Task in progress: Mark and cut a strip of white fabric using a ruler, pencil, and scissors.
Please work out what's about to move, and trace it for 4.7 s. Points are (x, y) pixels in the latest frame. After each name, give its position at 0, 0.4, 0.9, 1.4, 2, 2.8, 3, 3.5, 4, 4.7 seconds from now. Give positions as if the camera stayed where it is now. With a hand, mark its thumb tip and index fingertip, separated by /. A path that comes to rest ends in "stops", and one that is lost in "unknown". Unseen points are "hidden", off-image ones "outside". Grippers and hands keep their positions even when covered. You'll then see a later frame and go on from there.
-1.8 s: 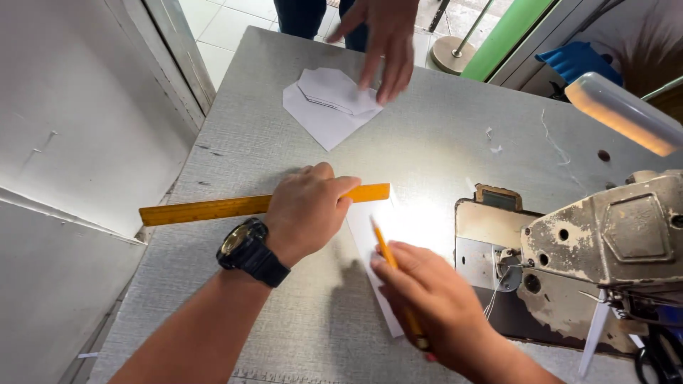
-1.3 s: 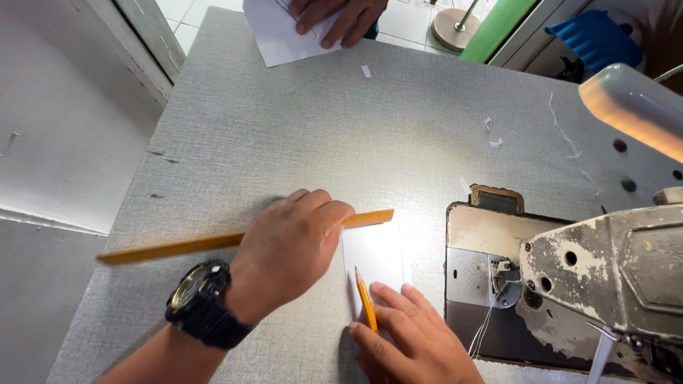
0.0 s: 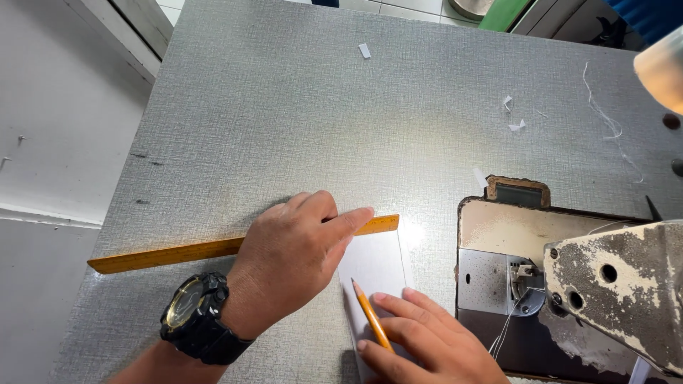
yellow pencil: (380, 333) (414, 311) (403, 307) (402, 307) stops
right hand: (373, 364)/(362, 343) (398, 316)/(397, 293) (391, 316)/(386, 293) stops

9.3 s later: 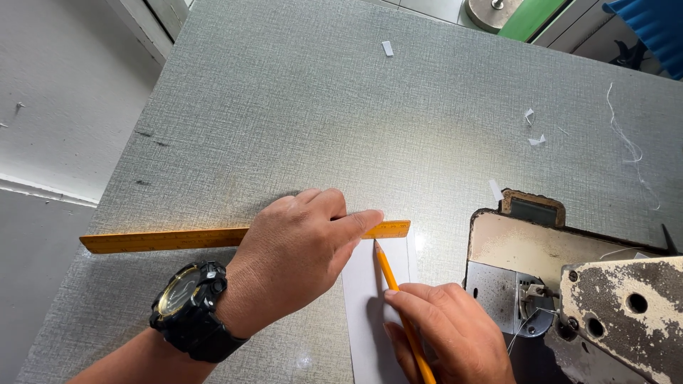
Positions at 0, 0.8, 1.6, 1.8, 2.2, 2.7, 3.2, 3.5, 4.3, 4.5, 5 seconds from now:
orange wooden ruler: (245, 237) (245, 237) (245, 237) (246, 238) (245, 238) (247, 237) (246, 237) (248, 235) (247, 234) (247, 233) (219, 238)
yellow pencil: (404, 316) (404, 316) (408, 317) (404, 318) (399, 316) (406, 317) (407, 312) (405, 314) (457, 346) (437, 313) (430, 238)
white fabric strip: (379, 308) (379, 308) (379, 308) (379, 308) (379, 308) (379, 308) (379, 308) (379, 308) (379, 308) (387, 317) (378, 251)
left hand: (355, 239)/(377, 219) (355, 239)/(377, 219) (355, 239)/(377, 219) (357, 239)/(377, 221) (355, 239)/(376, 220) (356, 238)/(377, 221) (356, 240)/(376, 221) (357, 238)/(377, 219) (352, 233)/(379, 213) (351, 232)/(378, 212) (340, 235)/(365, 212)
right hand: (391, 321)/(388, 295) (391, 323)/(387, 296) (394, 320)/(389, 296) (391, 324)/(386, 296) (389, 322)/(383, 295) (394, 324)/(389, 295) (394, 320)/(388, 294) (393, 316)/(387, 293) (435, 361)/(425, 319) (417, 340)/(411, 295) (402, 267)/(401, 220)

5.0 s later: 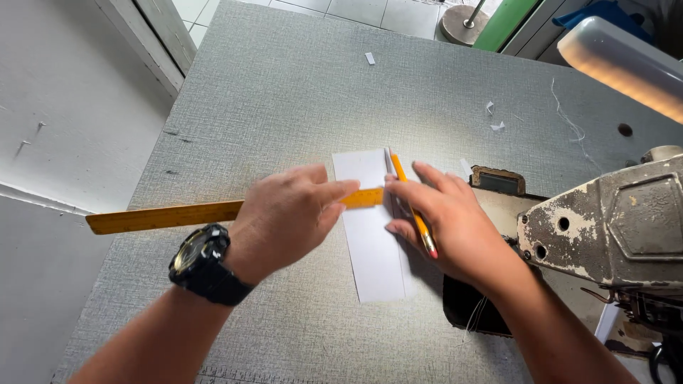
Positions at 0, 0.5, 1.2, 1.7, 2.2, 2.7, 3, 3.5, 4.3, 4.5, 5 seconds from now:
orange wooden ruler: (237, 211) (249, 265) (258, 265) (257, 261) (256, 263) (257, 262) (257, 262) (333, 184) (373, 224) (369, 236) (365, 237)
yellow pencil: (412, 204) (407, 189) (409, 187) (427, 299) (421, 304) (416, 301) (417, 303) (465, 269) (421, 273) (423, 274) (428, 273)
white fabric strip: (370, 224) (366, 208) (369, 202) stops
left hand: (338, 206)/(357, 186) (357, 263)/(372, 247) (355, 268)/(382, 244) (352, 261)/(379, 244) (351, 265)/(378, 247) (350, 264)/(378, 247) (349, 262)/(379, 246) (332, 191)/(356, 163) (345, 155)/(353, 124) (364, 203)/(350, 152) (367, 244)/(353, 162)
right hand: (391, 229)/(388, 192) (386, 211)/(386, 174) (389, 208)/(390, 170) (416, 296)/(411, 281) (400, 297)/(399, 293) (396, 295)/(395, 290) (397, 295)/(399, 300) (436, 249)/(429, 225) (407, 267)/(394, 231) (408, 263)/(394, 233) (416, 264)/(397, 232)

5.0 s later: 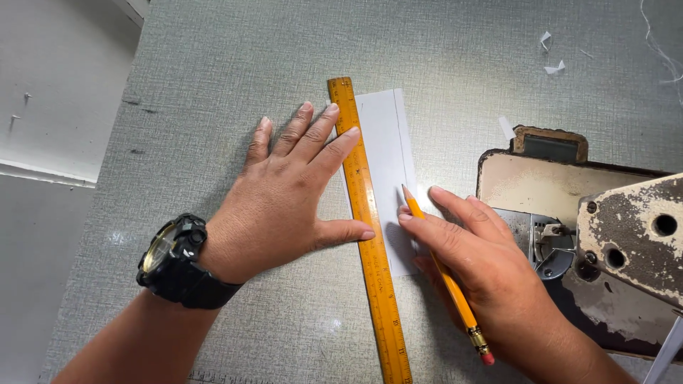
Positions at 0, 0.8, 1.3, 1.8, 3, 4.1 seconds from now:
yellow pencil: (446, 274) (451, 264) (507, 251) (478, 255) (454, 261) (453, 261)
right hand: (432, 261)/(409, 224) (426, 257)/(417, 211) (467, 225)/(463, 191) (438, 245)/(439, 196) (426, 258)/(422, 206) (426, 258)/(422, 207)

